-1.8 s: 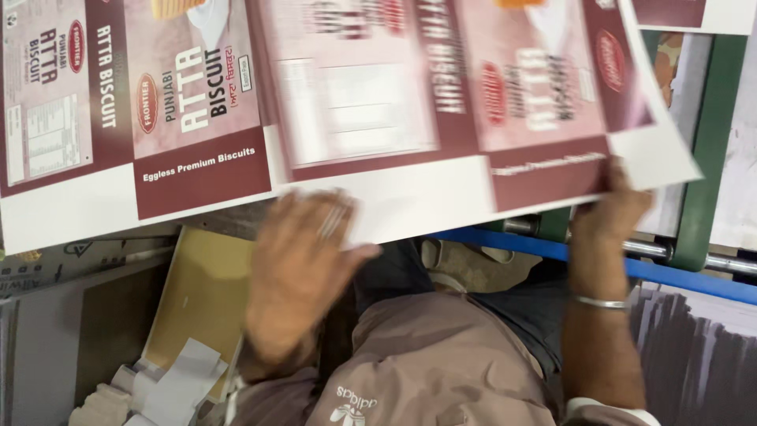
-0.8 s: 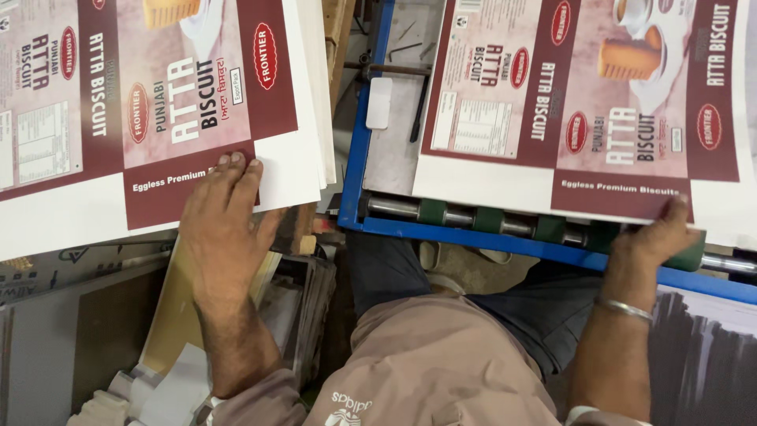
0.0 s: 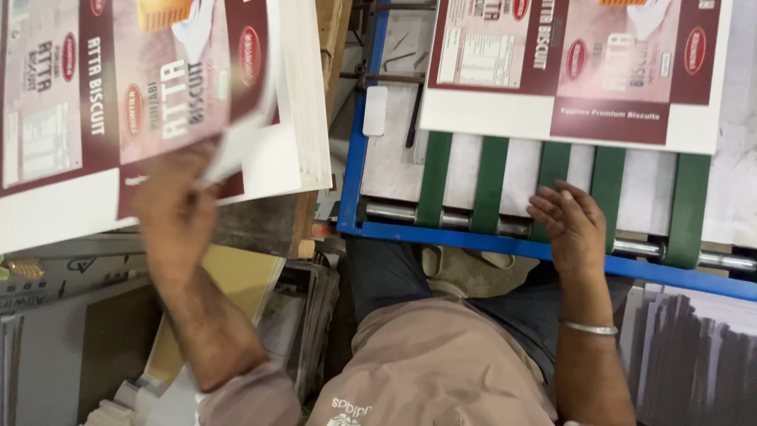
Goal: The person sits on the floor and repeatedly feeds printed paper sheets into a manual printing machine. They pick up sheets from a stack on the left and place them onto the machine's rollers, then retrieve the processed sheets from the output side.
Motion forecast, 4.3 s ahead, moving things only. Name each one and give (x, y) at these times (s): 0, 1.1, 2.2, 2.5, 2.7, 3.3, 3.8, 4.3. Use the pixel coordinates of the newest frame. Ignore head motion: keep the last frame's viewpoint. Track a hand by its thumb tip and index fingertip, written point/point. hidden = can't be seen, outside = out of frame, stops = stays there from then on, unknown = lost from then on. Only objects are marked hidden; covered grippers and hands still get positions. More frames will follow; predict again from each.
printed biscuit carton sheet: (124, 71) (572, 86) (569, 81) (550, 56) stops
printed biscuit carton sheet: (260, 160) (260, 160) (125, 92) (63, 99) (76, 111) (404, 103) (566, 110) (539, 181)
printed biscuit carton sheet: hidden hidden hidden (187, 133) (187, 133) (187, 133) (187, 133) (62, 58)
left hand: (205, 180)/(204, 154) (255, 181)/(248, 161) (265, 189)/(236, 170) (138, 167)/(133, 147) (203, 178)/(170, 159) (340, 264)/(314, 213) (255, 194)/(240, 158) (251, 181)/(239, 159)
right hand: (566, 192)/(557, 182) (694, 210)/(717, 210) (626, 220)/(617, 211) (585, 221)/(573, 212) (533, 212)/(522, 196) (588, 189)/(599, 167) (679, 236)/(697, 227) (654, 309)/(667, 291)

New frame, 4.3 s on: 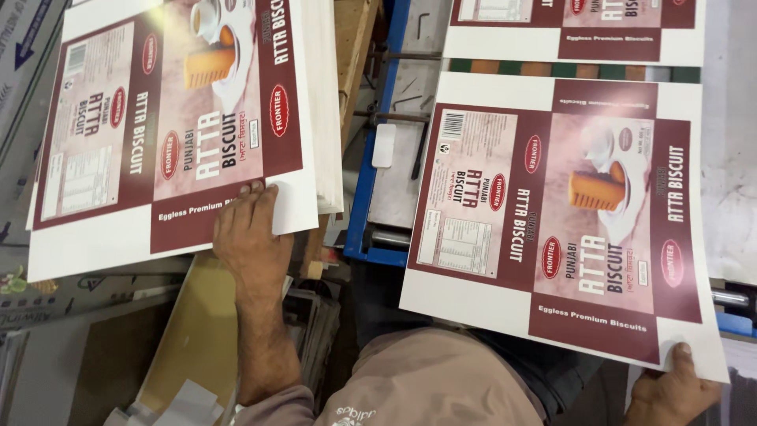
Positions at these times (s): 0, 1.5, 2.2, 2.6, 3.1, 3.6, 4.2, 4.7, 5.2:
printed biscuit carton sheet: (556, 213) (550, 27) (550, 27) (550, 27) (550, 27) hidden hidden hidden hidden
printed biscuit carton sheet: (172, 112) (250, 180) (537, 151) (534, 163) (551, 188) (564, 130) (545, 97) stops
printed biscuit carton sheet: hidden (136, 116) (136, 116) (136, 116) (136, 116) (153, 111) (136, 116) (171, 144) (390, 144)
left hand: (282, 210)/(273, 188) (382, 269)/(358, 214) (265, 188)/(250, 166) (286, 214)/(275, 187) (287, 209)/(271, 178) (281, 224)/(270, 189) (255, 239)/(248, 196) (335, 238)/(335, 197) (333, 263)/(307, 220)
right hand: (680, 345)/(693, 327) (533, 208)/(534, 180) (677, 267)/(694, 267) (664, 288)/(688, 279) (675, 313)/(695, 293) (646, 246)/(644, 238) (578, 257)/(568, 249) (468, 253)/(454, 220) (605, 207)/(620, 185)

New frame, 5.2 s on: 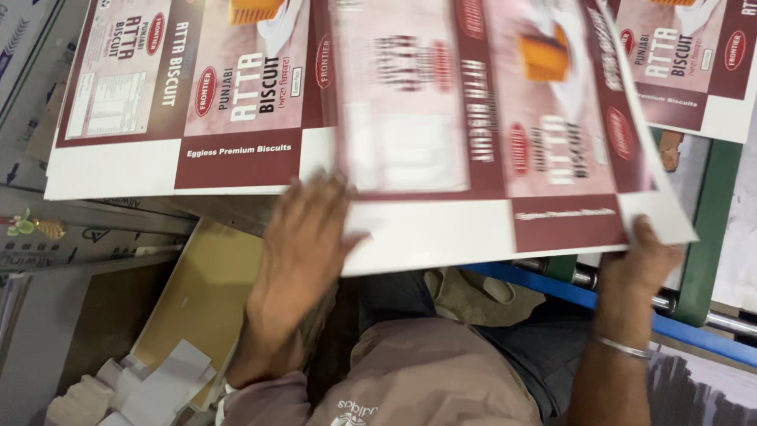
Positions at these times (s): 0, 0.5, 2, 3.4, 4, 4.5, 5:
printed biscuit carton sheet: (497, 101) (607, 144) (631, 46) (631, 46) hidden hidden hidden
printed biscuit carton sheet: (195, 71) (195, 71) (210, 56) (590, 176) (599, 146) (616, 87) (616, 87)
printed biscuit carton sheet: hidden hidden (207, 55) (207, 55) (207, 55) (207, 55) (247, 57)
left hand: (368, 232)/(350, 186) (318, 184)/(321, 157) (265, 175)/(272, 142) (308, 183)/(315, 156) (307, 192)/(313, 158) (284, 174)/(285, 145) (341, 183)/(340, 146)
right hand: (637, 218)/(656, 198) (703, 284)/(727, 281) (605, 246)/(593, 236) (695, 327)/(710, 317) (690, 281)/(696, 274) (629, 269)/(618, 258) (519, 236)/(508, 213)

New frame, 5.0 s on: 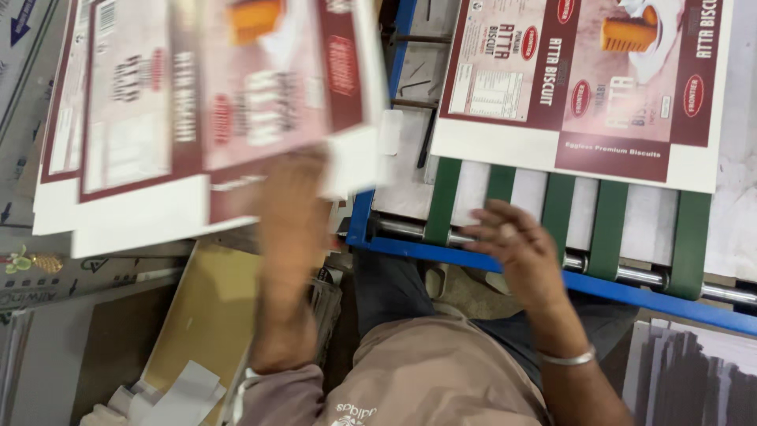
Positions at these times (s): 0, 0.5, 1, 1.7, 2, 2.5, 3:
printed biscuit carton sheet: (219, 77) (427, 101) (577, 124) (580, 146) (584, 121) (600, 86) (600, 86)
printed biscuit carton sheet: (59, 130) (59, 130) (59, 130) (59, 130) (195, 84) (176, 79) (342, 93)
left hand: (326, 192)/(322, 155) (362, 244)/(343, 197) (294, 195)/(295, 170) (293, 204)/(295, 175) (295, 206)/(295, 177) (223, 176)/(216, 152) (439, 277)/(436, 224)
right hand: (507, 227)/(495, 205) (592, 201)/(611, 180) (704, 251)/(728, 251) (704, 291)/(723, 281) (684, 254)/(690, 253) (636, 251)/(637, 243) (494, 212)/(497, 187)

